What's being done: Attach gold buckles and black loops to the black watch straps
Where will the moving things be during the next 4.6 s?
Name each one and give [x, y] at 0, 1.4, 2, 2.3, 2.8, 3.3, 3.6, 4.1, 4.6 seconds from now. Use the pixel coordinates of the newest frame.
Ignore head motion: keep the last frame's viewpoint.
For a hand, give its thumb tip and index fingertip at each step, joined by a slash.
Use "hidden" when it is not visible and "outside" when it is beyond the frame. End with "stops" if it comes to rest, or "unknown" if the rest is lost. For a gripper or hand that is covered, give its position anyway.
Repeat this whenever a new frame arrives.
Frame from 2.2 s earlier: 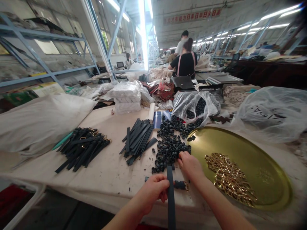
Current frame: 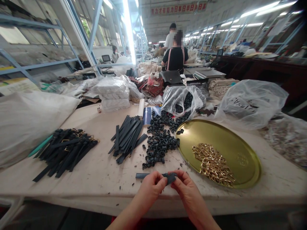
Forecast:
black watch strap: [166, 179] [172, 196] [167, 180] [170, 179] [170, 170] [162, 175] [165, 187] [168, 186] [168, 196]
small black loop: [173, 178] [175, 194] hidden hidden hidden hidden hidden hidden hidden
gold buckle: hidden hidden hidden [196, 149] [188, 160] [171, 176] [174, 178] [168, 189] [166, 195]
left hand: [167, 178]/[163, 185] [170, 195]/[167, 200] [167, 186]/[168, 189] [171, 182]/[170, 190] [171, 174]/[170, 181] [164, 178]/[165, 184] [165, 191]/[166, 197] [170, 190]/[169, 196] [170, 200]/[164, 206]
right hand: [172, 177]/[173, 174] [177, 194]/[173, 190] [181, 183]/[177, 181] [200, 148]/[199, 150] [188, 158]/[188, 160] [173, 177]/[172, 173] [177, 176]/[174, 171] [172, 185]/[170, 188] [170, 196]/[172, 198]

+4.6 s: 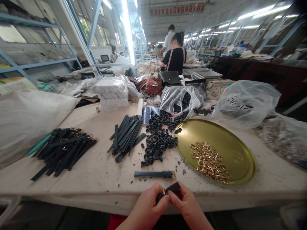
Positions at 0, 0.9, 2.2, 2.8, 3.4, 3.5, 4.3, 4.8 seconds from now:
black watch strap: [166, 192] [154, 176] [161, 187] [159, 189] [163, 198] [163, 198] [167, 203] [153, 179]
small black loop: hidden [172, 149] [167, 184] [170, 193] [167, 198] [167, 197] [169, 201] [159, 175]
gold buckle: [164, 192] hidden [161, 183] [173, 186] [177, 193] [177, 193] hidden hidden
left hand: [167, 196]/[162, 202] [158, 175]/[158, 181] [162, 187]/[165, 181] [164, 195]/[162, 189] [163, 207]/[166, 186] [163, 205]/[166, 191] [164, 206]/[168, 190] [153, 166]/[154, 166]
right hand: [167, 192]/[170, 195] [172, 149]/[173, 151] [176, 175]/[167, 182] [171, 185]/[170, 192] [169, 196]/[171, 199] [169, 194]/[171, 199] [172, 200]/[166, 193] [162, 171]/[162, 169]

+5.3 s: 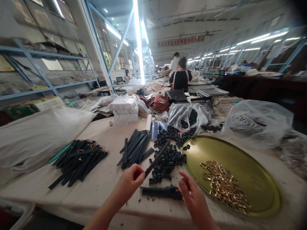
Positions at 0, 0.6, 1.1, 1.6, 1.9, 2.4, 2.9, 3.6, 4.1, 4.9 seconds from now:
black watch strap: [156, 160] [161, 206] [163, 191] [171, 194] [174, 202] [175, 193] [174, 189] [169, 192] [168, 193] [176, 205]
small black loop: hidden [173, 167] [176, 170] [176, 194] [177, 203] hidden hidden hidden hidden hidden
gold buckle: hidden hidden hidden hidden hidden [202, 171] [185, 195] [178, 193] [177, 198] [172, 206]
left hand: [143, 175]/[142, 178] [165, 196]/[167, 193] [166, 191]/[169, 193] [173, 198]/[174, 207] [175, 207]/[180, 215] [174, 196]/[175, 201] [180, 196]/[179, 195] [178, 197]/[177, 199] [176, 197]/[175, 199] [175, 212]/[175, 219]
right hand: [182, 183]/[180, 175] [173, 168]/[172, 168] [176, 170]/[178, 175] [177, 192]/[176, 190] [180, 198]/[179, 198] [201, 174]/[203, 179] [190, 198]/[192, 202] [176, 193]/[177, 196] [175, 203]/[177, 196] [176, 209]/[175, 210]

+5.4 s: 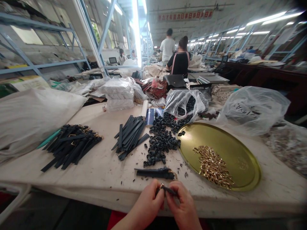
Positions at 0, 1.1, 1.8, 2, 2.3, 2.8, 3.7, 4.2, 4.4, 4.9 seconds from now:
black watch strap: [166, 189] [152, 171] [162, 183] [163, 188] [164, 180] [161, 184] [162, 191] [161, 195] [162, 196] [164, 202]
small black loop: hidden [165, 160] [168, 181] [169, 186] [167, 179] [167, 182] [166, 192] [164, 195] [165, 196] [166, 202]
gold buckle: [162, 186] hidden hidden hidden hidden [160, 185] [174, 183] [174, 188] hidden hidden
left hand: [164, 190]/[163, 196] [153, 171]/[152, 175] [163, 186]/[163, 190] [162, 191]/[163, 194] [165, 181]/[164, 187] [161, 189]/[165, 180] [167, 194]/[164, 195] [165, 199]/[165, 195] [167, 199]/[165, 195] [164, 205]/[170, 203]
right hand: [166, 191]/[166, 192] [165, 160]/[166, 164] [170, 177]/[163, 180] [170, 181]/[163, 187] [170, 177]/[165, 178] [170, 181]/[165, 190] [169, 183]/[169, 189] [165, 190]/[169, 190] [167, 189]/[169, 192] [169, 198]/[170, 198]

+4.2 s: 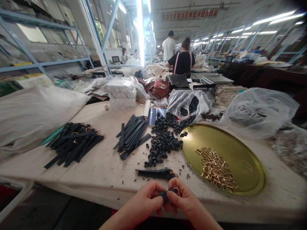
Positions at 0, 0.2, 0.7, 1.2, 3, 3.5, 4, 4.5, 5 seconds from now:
black watch strap: [163, 196] [164, 198] [166, 203] [161, 214] hidden hidden hidden hidden hidden
black watch strap: hidden hidden hidden hidden hidden hidden [121, 129] [151, 163] [158, 181]
small black loop: [166, 197] [167, 197] [168, 203] [167, 210] hidden hidden hidden hidden hidden
small black loop: hidden hidden hidden hidden hidden hidden hidden [168, 155] [174, 165]
left hand: [167, 201]/[166, 196] [169, 200]/[167, 197] [166, 206]/[172, 204] [165, 212]/[171, 195] [100, 145]/[103, 137] [93, 133]/[94, 128] [124, 131]/[122, 130] [155, 163]/[153, 161] [152, 179]/[153, 183]
right hand: [167, 192]/[171, 191] [169, 190]/[171, 193] [171, 200]/[171, 200] [171, 207]/[172, 209] unknown

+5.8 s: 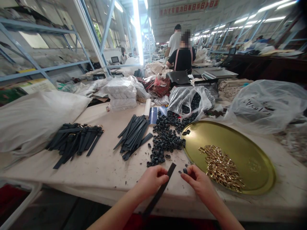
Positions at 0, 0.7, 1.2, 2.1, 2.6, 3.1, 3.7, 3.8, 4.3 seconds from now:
black watch strap: [160, 190] [171, 192] [152, 184] [161, 204] [167, 211] [173, 196] [175, 180] [172, 180] [170, 170]
small black loop: [185, 171] [181, 177] [185, 176] [182, 185] [177, 187] [182, 188] hidden hidden hidden
gold buckle: hidden hidden hidden hidden hidden hidden [200, 148] [200, 148] [177, 173]
left hand: [168, 178]/[169, 177] [165, 170]/[163, 171] [148, 185]/[147, 191] [171, 186]/[169, 189] [175, 192]/[176, 199] [174, 199]/[179, 201] [172, 183]/[172, 189] [170, 183]/[170, 189] [174, 174]/[174, 175]
right hand: [182, 173]/[189, 178] [182, 176]/[180, 173] [186, 175]/[184, 171] [184, 184]/[181, 179] [180, 185]/[177, 181] [180, 189]/[179, 187] [202, 148]/[202, 148] [201, 149]/[201, 148] [178, 176]/[177, 178]

